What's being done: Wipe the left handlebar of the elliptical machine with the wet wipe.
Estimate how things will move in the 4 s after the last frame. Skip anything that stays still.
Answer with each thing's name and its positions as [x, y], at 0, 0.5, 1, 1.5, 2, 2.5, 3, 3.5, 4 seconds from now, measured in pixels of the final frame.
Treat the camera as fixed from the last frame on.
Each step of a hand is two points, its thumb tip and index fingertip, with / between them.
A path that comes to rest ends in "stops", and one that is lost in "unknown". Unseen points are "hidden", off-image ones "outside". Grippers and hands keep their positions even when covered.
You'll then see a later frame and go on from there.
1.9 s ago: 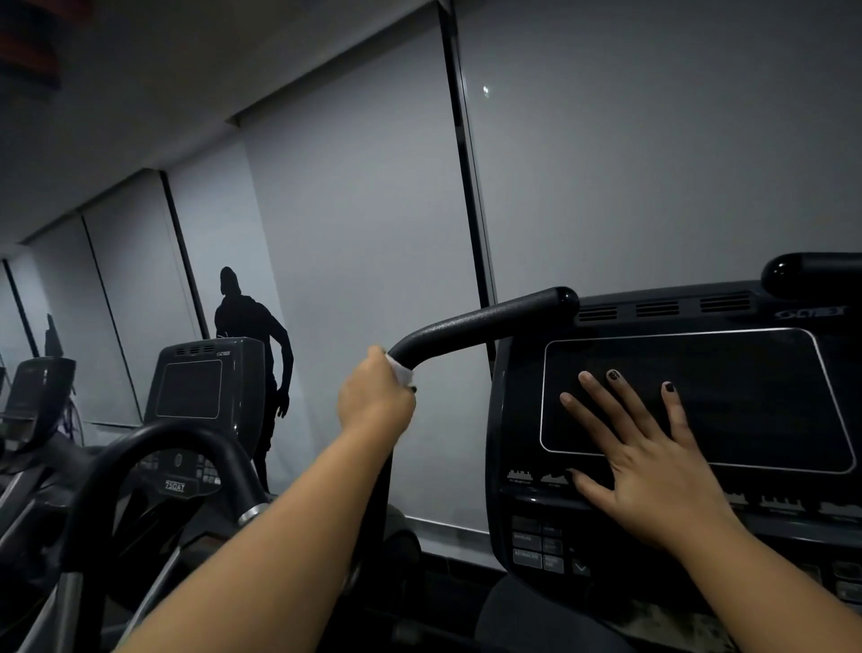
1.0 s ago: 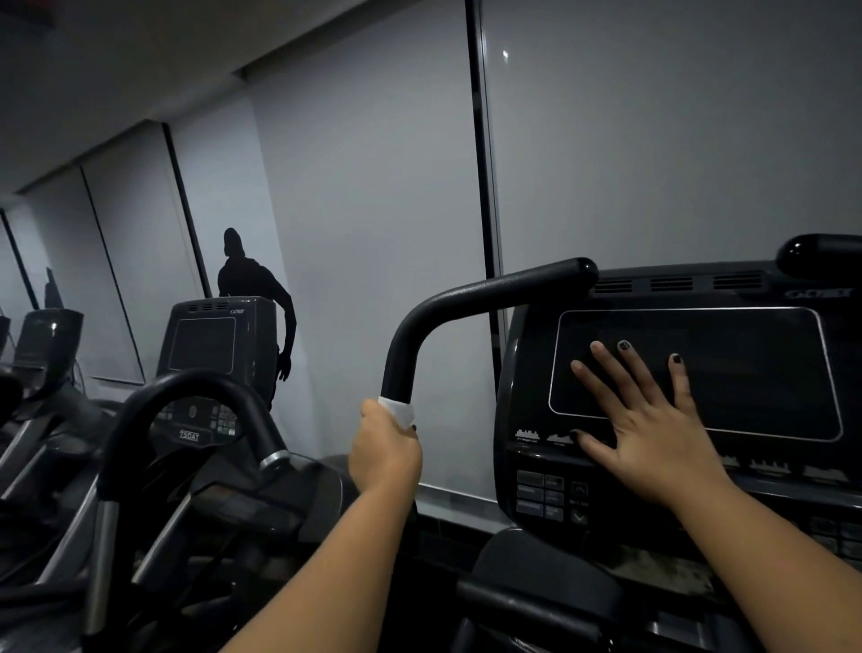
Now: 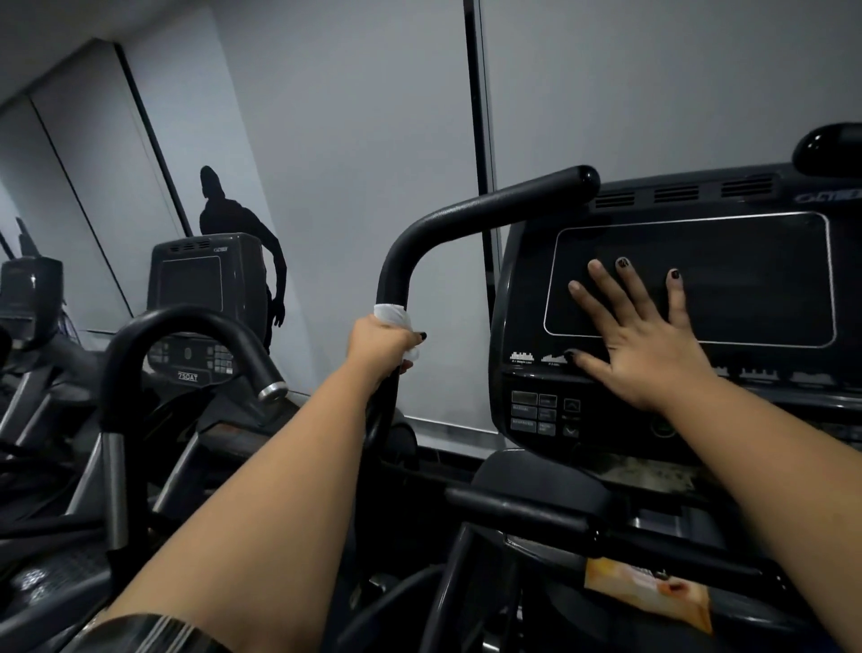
white wet wipe: [395, 320] [384, 398] [372, 460] [388, 448] [373, 458] [387, 422] [386, 446] [372, 458] [356, 473]
left hand: [423, 337]/[405, 341] [412, 412]/[388, 422] [394, 471]/[362, 476] [393, 434]/[376, 440] [373, 461]/[366, 476] [379, 439]/[372, 444] [379, 445]/[370, 456] [332, 504]/[324, 472] [343, 513]/[346, 526]
right hand: [572, 347]/[582, 277] [511, 447]/[526, 406] [496, 460]/[520, 418] [494, 454]/[517, 414] [500, 455]/[523, 426] [494, 462]/[519, 420] [491, 462]/[516, 424] [482, 477]/[513, 434] [488, 471]/[513, 436]

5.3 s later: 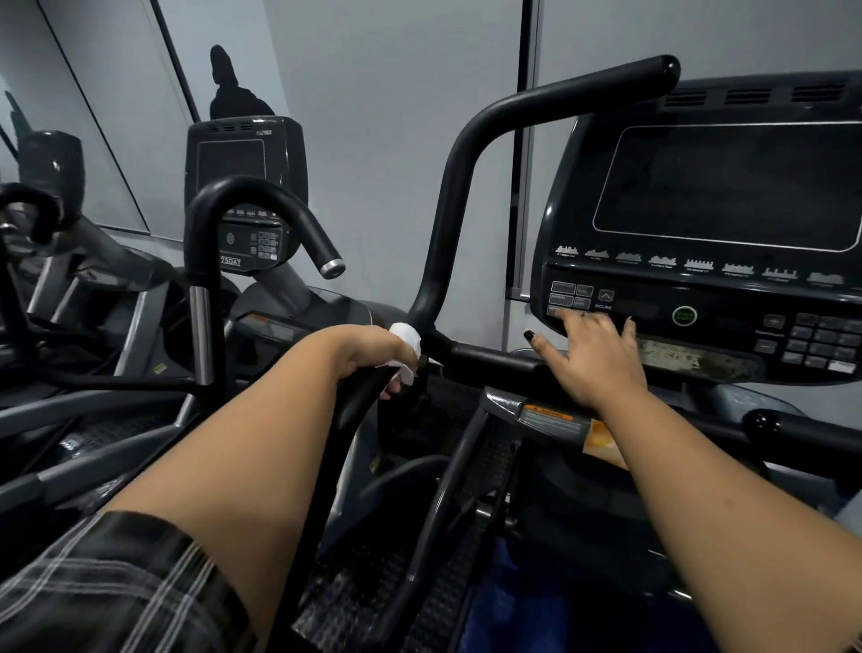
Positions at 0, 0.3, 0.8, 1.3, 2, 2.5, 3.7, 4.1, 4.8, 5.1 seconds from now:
white wet wipe: [405, 345] [376, 374] [382, 382] [424, 334] [341, 434] [356, 417] [324, 476] [254, 581] [283, 617] [323, 597]
left hand: [413, 373]/[406, 382] [388, 406]/[385, 415] [351, 411]/[354, 370] [424, 353]/[416, 360] [373, 437]/[352, 473] [344, 439]/[333, 409] [334, 470]/[323, 469] [246, 577]/[282, 509] [276, 639]/[281, 578] [308, 610]/[295, 568]
right hand: [533, 331]/[560, 313] [535, 330]/[562, 310] [527, 336]/[551, 311] [528, 335]/[557, 309] [484, 416]/[491, 382] [445, 492]/[445, 447] [409, 594]/[409, 550] [365, 622]/[355, 580] [331, 639]/[332, 619] [370, 596]/[383, 592]

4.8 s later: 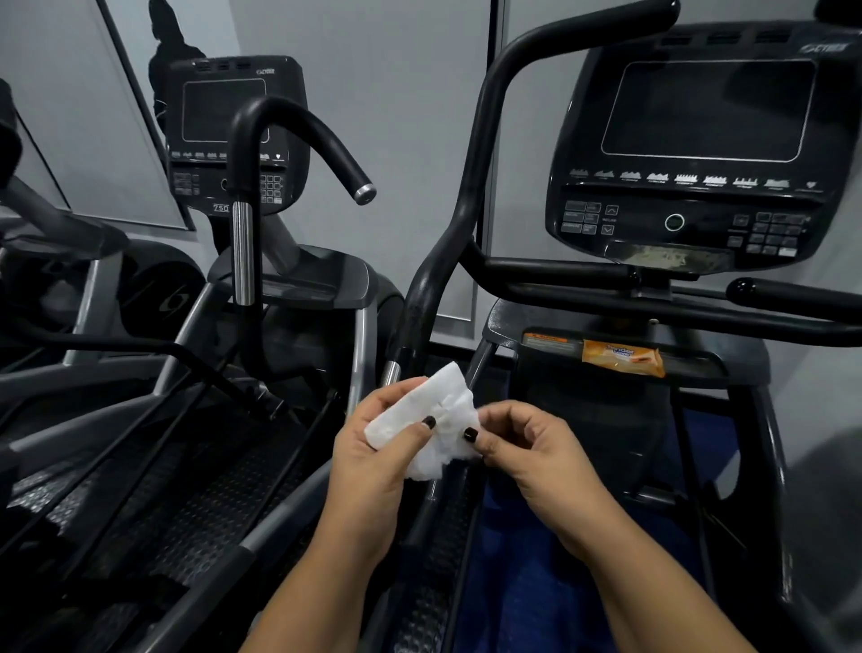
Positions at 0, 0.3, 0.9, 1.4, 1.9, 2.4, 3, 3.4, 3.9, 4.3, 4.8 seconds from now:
white wet wipe: [428, 419] [461, 399] [519, 426] [497, 382] [477, 418] [414, 449] [407, 454] [408, 394] [419, 351] [426, 347] [403, 427]
left hand: [437, 422]/[427, 385] [447, 413]/[442, 372] [505, 388]/[505, 365] [458, 364]/[470, 343] [452, 397]/[449, 393] [374, 453]/[335, 435] [354, 455]/[358, 393] [356, 377]/[370, 356] [433, 358]/[412, 355] [443, 342]/[441, 336] [455, 454]/[381, 405]
right hand: [466, 436]/[463, 423] [497, 397]/[509, 390] [517, 377]/[522, 343] [526, 355]/[516, 328] [510, 383]/[466, 381] [500, 395]/[490, 425] [495, 441]/[444, 425] [473, 384]/[440, 355] [486, 358]/[476, 326] [509, 360]/[500, 333] [495, 373]/[488, 344]

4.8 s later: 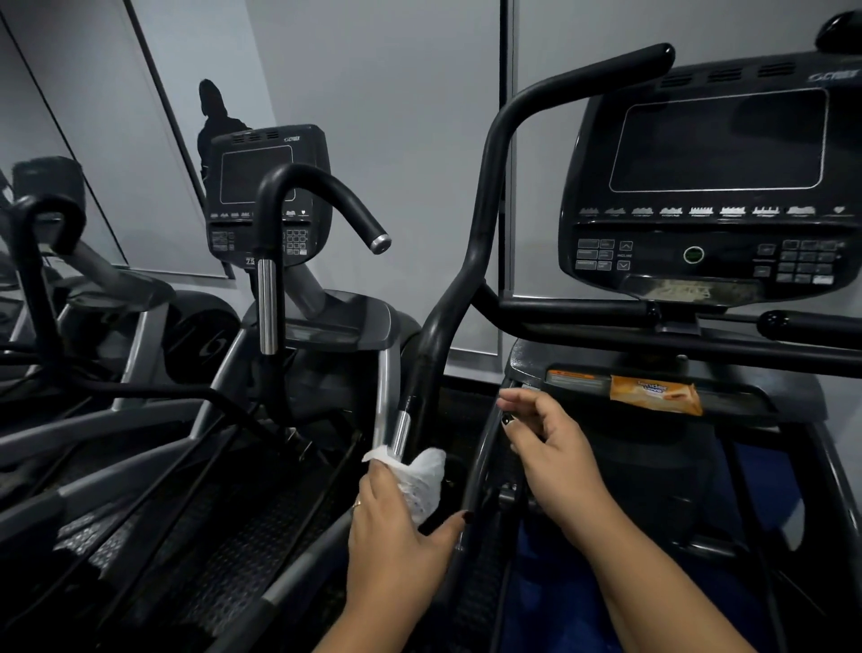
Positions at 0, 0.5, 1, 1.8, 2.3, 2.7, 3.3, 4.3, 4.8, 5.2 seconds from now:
white wet wipe: [415, 479] [439, 449] [407, 509] [440, 406] [413, 443] [403, 496] [433, 372] [396, 501] [420, 454] [393, 569]
left hand: [468, 509]/[393, 456] [438, 412]/[422, 401] [426, 496]/[422, 488] [456, 383]/[428, 375] [444, 436]/[445, 438] [420, 516]/[409, 482] [447, 385]/[429, 367] [406, 539]/[378, 466] [448, 437]/[438, 447] [415, 560]/[410, 558]
right hand: [507, 422]/[497, 393] [557, 425]/[540, 406] [539, 443]/[517, 427] [523, 412]/[499, 402] [517, 450]/[491, 443] [504, 446]/[478, 437] [513, 434]/[488, 426] [516, 478]/[489, 469] [534, 532]/[507, 523] [527, 639]/[496, 628]

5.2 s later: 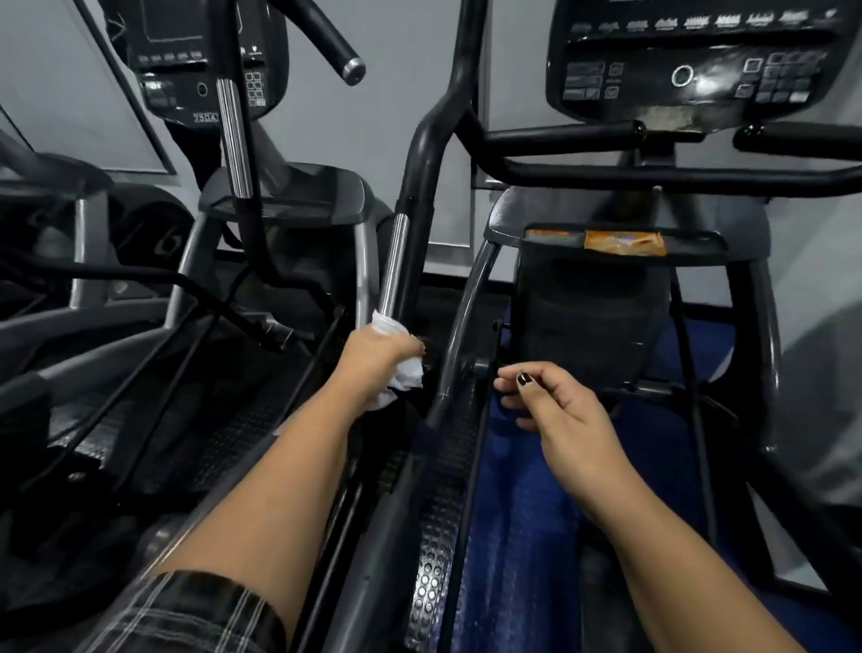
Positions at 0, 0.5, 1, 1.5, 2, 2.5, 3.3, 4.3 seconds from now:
white wet wipe: [400, 361] [385, 378] [411, 254] [422, 188] [395, 304] [380, 388] [393, 415] [376, 457]
left hand: [419, 353]/[414, 350] [404, 391]/[353, 374] [407, 273]/[379, 253] [455, 202]/[407, 192] [424, 317]/[378, 313] [390, 416]/[352, 388] [411, 404]/[363, 394] [382, 470]/[341, 464]
right hand: [523, 378]/[497, 372] [633, 612]/[602, 605] [599, 542]/[574, 540] [584, 496]/[562, 489] [612, 544]/[585, 540] [604, 570]/[576, 574] [607, 581]/[578, 579] outside

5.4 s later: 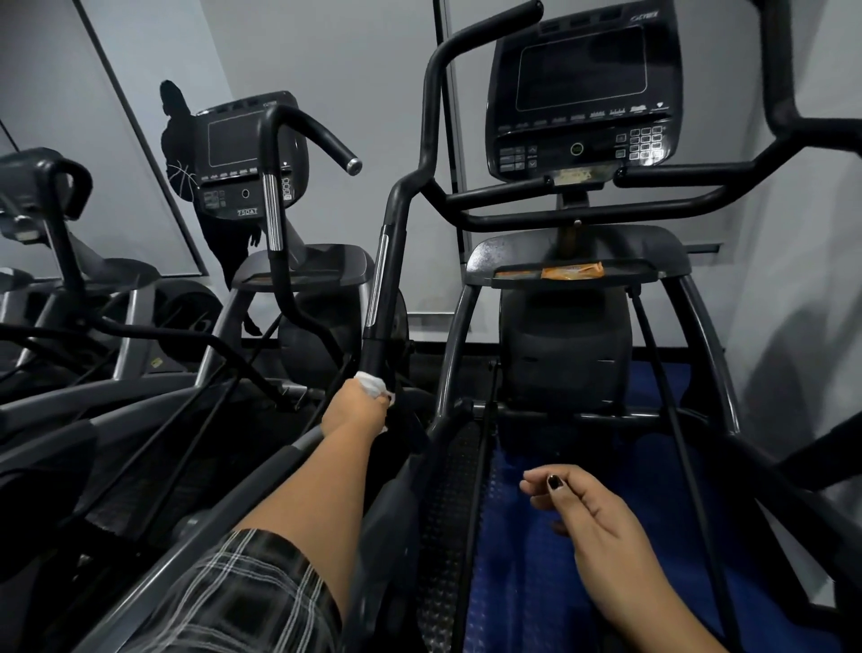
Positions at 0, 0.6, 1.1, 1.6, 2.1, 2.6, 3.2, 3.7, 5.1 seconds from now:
white wet wipe: [374, 389] [361, 417] [374, 431] [341, 494] [303, 484] [369, 441] [324, 530] hidden [304, 586]
left hand: [383, 395]/[372, 400] [351, 455]/[341, 428] [392, 411]/[379, 415] [339, 488]/[336, 485] [343, 462]/[333, 425] [379, 435]/[370, 428] [340, 520]/[333, 520] [326, 520]/[308, 494] [281, 625]/[255, 579]
right hand: [552, 482]/[524, 484] [542, 508]/[516, 507] [554, 487]/[531, 480] [542, 499]/[517, 491] [535, 519]/[508, 515] [535, 521]/[507, 520] [520, 581]/[488, 579] [521, 567]/[485, 563] outside

